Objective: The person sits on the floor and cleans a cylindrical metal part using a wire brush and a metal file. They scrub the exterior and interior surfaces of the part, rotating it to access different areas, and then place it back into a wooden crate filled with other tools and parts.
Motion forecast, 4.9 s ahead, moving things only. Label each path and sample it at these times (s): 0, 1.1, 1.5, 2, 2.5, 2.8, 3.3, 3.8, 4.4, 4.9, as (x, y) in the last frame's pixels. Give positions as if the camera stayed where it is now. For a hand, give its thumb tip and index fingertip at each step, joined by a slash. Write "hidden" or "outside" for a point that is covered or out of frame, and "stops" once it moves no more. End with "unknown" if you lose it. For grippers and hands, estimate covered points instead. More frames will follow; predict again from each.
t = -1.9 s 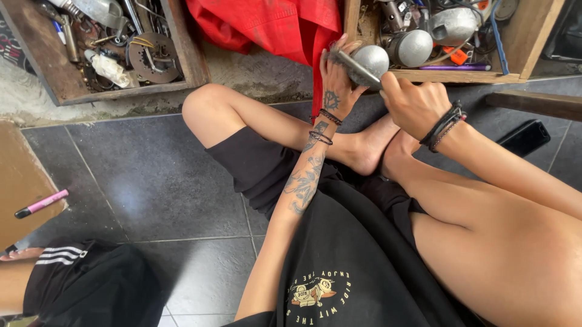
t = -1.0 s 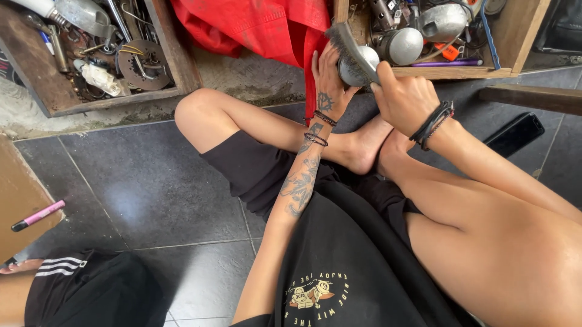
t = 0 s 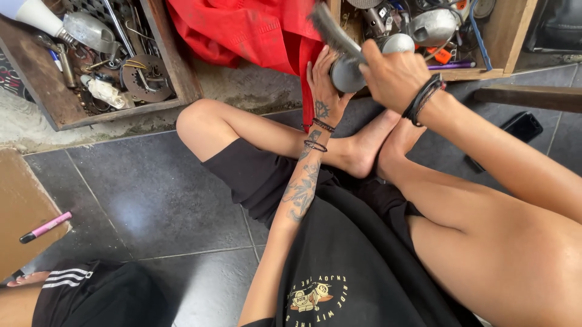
cylindrical metal piston: (347, 74) (342, 85) (349, 77) (343, 64) (363, 75) (363, 76) (362, 84) (364, 84) (345, 72) (346, 69)
large wire brush with red handle: (356, 53) outside outside (444, 10) stops
small blue-handled brush: (478, 35) (478, 35) (477, 19) (475, 2) (425, 60) (433, 59) (470, 14) (462, 44) outside outside
left hand: (362, 85)/(337, 55) (352, 87)/(331, 64) (367, 91)/(341, 58) (363, 81)/(340, 52) (380, 94)/(363, 52) (380, 97)/(362, 54) (372, 104)/(364, 61) (374, 101)/(364, 59) (355, 90)/(349, 55) (346, 83)/(350, 47)
right hand: (368, 65)/(376, 53) outside outside (475, 34)/(475, 20) (416, 64)/(415, 84) (414, 72)/(417, 85) (428, 48)/(436, 45) (417, 82)/(421, 83) (474, 13)/(477, 9) (450, 30)/(462, 8)

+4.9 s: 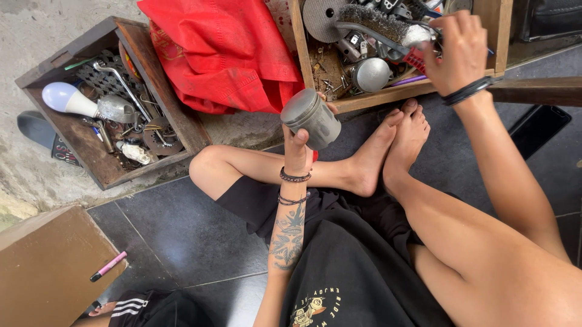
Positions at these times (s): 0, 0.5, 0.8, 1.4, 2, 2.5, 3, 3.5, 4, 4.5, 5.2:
cylindrical metal piston: (310, 118) (323, 107) (320, 102) (315, 102) (311, 100) (314, 103) (316, 103) (316, 104) (316, 102) (315, 105) (308, 99)
large wire brush with red handle: (398, 45) (400, 46) (405, 41) (348, 86) (345, 89) (337, 86) (340, 79) (339, 69) (336, 70) (325, 80) (345, 79)
left hand: (308, 133)/(314, 94) (331, 119)/(304, 90) (330, 117)/(303, 94) (327, 118)/(291, 99) (326, 113)/(291, 94) (325, 119)/(295, 98) (327, 119)/(300, 98) (329, 123)/(301, 103) (327, 118)/(301, 99) (328, 117)/(301, 98) (313, 115)/(284, 101)
right hand: (430, 44)/(435, 24) (412, 61)/(421, 37) (417, 62)/(430, 29) (376, 107)/(354, 107) (359, 110)/(350, 95) (345, 104)/(355, 99) (348, 93)/(353, 87) (345, 85)/(350, 74) (336, 83)/(346, 86) (331, 94)/(339, 92) (348, 90)/(357, 88)

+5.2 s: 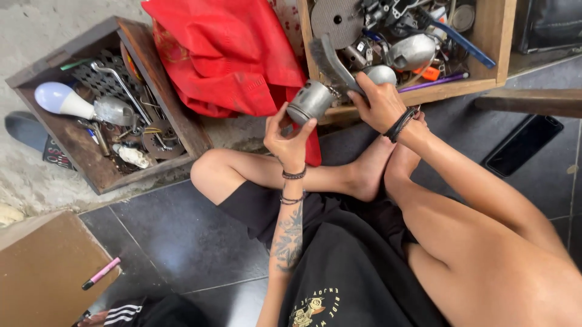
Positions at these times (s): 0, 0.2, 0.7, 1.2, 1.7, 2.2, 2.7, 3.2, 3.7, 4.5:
cylindrical metal piston: (311, 102) (306, 104) (310, 99) (306, 100) (307, 100) (312, 102) (318, 107) (318, 103) (320, 103) (324, 108)
large wire brush with red handle: (351, 83) (344, 100) (328, 111) (335, 91) (332, 99) (355, 75) (343, 99) stops
left hand: (316, 118)/(286, 104) (307, 115)/(290, 111) (306, 111)/(293, 111) (313, 111)/(294, 108) (317, 111)/(288, 106) (308, 110)/(299, 111) (333, 121)/(300, 98) (334, 115)/(301, 102) (335, 117)/(302, 106) (335, 121)/(308, 110)
right hand: (351, 93)/(360, 91) (342, 110)/(356, 111) (335, 119)/(345, 120) (340, 105)/(349, 98) (343, 111)/(346, 102) (355, 88)/(363, 100) (345, 112)/(356, 116) (345, 113)/(354, 111) (345, 113)/(353, 110) (351, 116)/(358, 109)

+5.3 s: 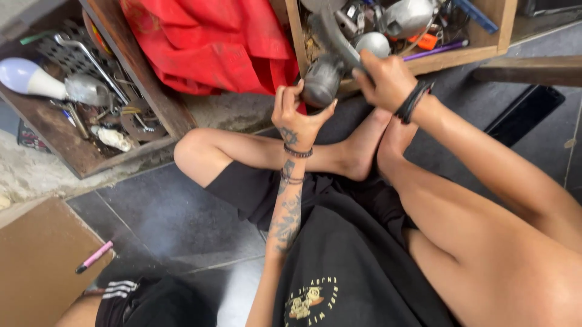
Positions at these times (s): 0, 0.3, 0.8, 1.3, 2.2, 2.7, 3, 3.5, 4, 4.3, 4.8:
cylindrical metal piston: (322, 82) (321, 81) (322, 84) (323, 88) (319, 86) (316, 92) (325, 80) (324, 88) (329, 86) (325, 94) (327, 88)
large wire brush with red handle: (351, 57) (346, 56) (360, 56) (347, 73) (330, 67) (295, 55) (349, 46) (335, 62) (334, 49) (324, 70) (331, 60)
right hand: (361, 74)/(364, 65) (357, 73)/(362, 65) (366, 69)/(380, 64) (368, 95)/(351, 63) (351, 80)/(330, 51) (316, 64)/(292, 35) (367, 59)/(347, 27) (364, 75)/(337, 52) (352, 56)/(329, 36) (345, 81)/(319, 58) (345, 70)/(321, 48)

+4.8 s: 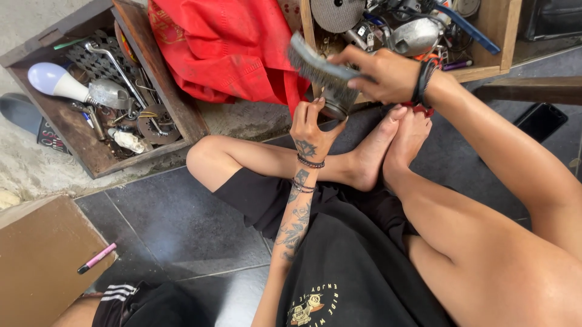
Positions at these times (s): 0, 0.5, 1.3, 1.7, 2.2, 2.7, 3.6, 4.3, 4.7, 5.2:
cylindrical metal piston: (337, 100) (337, 104) (331, 95) (335, 90) (336, 90) (334, 94) (332, 88) (333, 95) stops
large wire brush with red handle: (343, 73) (341, 81) (347, 64) (354, 55) (363, 53) (350, 68) (350, 60) (355, 85) (359, 87) (366, 91)
left hand: (343, 117)/(323, 100) (341, 118)/(323, 103) (332, 107)/(314, 103) (339, 107)/(315, 101) (338, 108)/(314, 101) (340, 109)/(316, 101) (338, 102)/(314, 101) (346, 103)/(321, 86) (343, 108)/(322, 86) (340, 105)/(318, 84)
right hand: (356, 83)/(333, 61) (353, 94)/(331, 69) (357, 78)/(342, 51) (361, 68)/(349, 40) (373, 71)/(361, 41) (362, 83)/(348, 54) (364, 72)/(350, 43) (366, 100)/(354, 74) (372, 105)/(365, 76) (378, 109)/(372, 82)

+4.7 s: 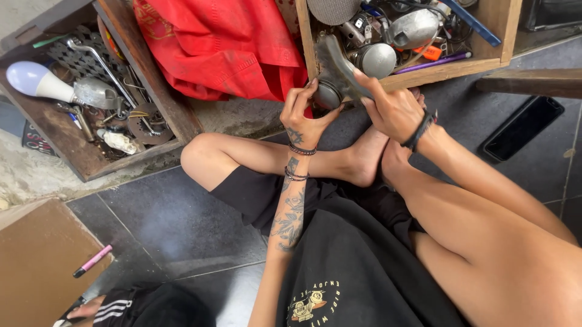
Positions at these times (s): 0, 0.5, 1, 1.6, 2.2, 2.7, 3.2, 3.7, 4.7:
large wire brush with red handle: (356, 82) (363, 85) (359, 84) (332, 59) (317, 48) (320, 50) (314, 50) (326, 52) (340, 60)
right hand: (369, 100)/(362, 71) (375, 104)/(369, 76) (370, 98)/(361, 73) (349, 70)/(335, 40) (335, 57)/(316, 31) (337, 59)/(319, 35) (335, 63)/(318, 37) (345, 66)/(328, 34) (357, 75)/(340, 44)

